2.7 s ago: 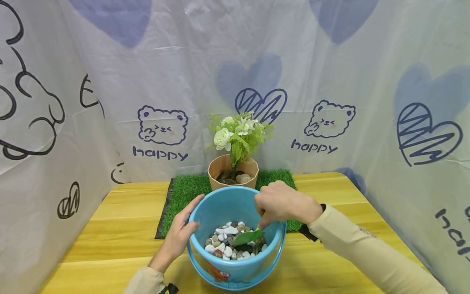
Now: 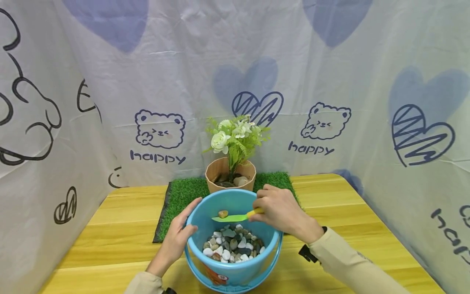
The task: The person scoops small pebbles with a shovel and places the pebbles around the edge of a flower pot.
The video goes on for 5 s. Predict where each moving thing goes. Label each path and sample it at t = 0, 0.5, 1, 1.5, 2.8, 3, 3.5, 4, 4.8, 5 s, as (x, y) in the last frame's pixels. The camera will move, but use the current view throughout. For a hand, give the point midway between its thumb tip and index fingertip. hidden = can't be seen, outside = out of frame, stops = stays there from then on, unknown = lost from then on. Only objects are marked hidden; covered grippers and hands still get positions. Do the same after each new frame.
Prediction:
green toy shovel with yellow handle: (236, 218) (235, 215) (234, 212) (235, 208) (242, 180) (238, 176) (235, 171) (235, 172) (238, 173) (238, 174)
small tan-brown pebble: (223, 213) (220, 209) (218, 205) (219, 202) (233, 180) (229, 175) (227, 171) (212, 177) stops
right hand: (251, 215) (250, 211) (250, 209) (252, 205) (257, 181) (252, 176) (246, 169) (245, 171) (249, 174) (251, 176)

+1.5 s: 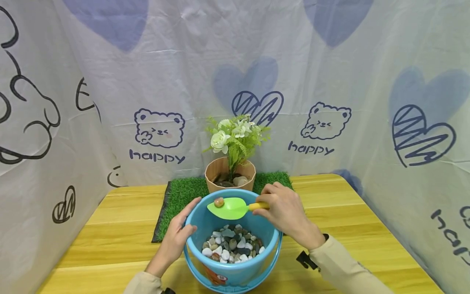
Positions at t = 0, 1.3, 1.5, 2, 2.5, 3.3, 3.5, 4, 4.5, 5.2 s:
green toy shovel with yellow handle: (234, 208) (242, 180) (238, 176) (235, 170) (234, 172) (237, 173) (238, 174) (244, 173) (255, 176) (282, 196)
small tan-brown pebble: (219, 202) (233, 180) (229, 175) (226, 170) (212, 176) stops
right hand: (252, 205) (257, 181) (252, 176) (246, 169) (245, 170) (249, 174) (251, 176) (256, 177) (270, 182) (293, 207)

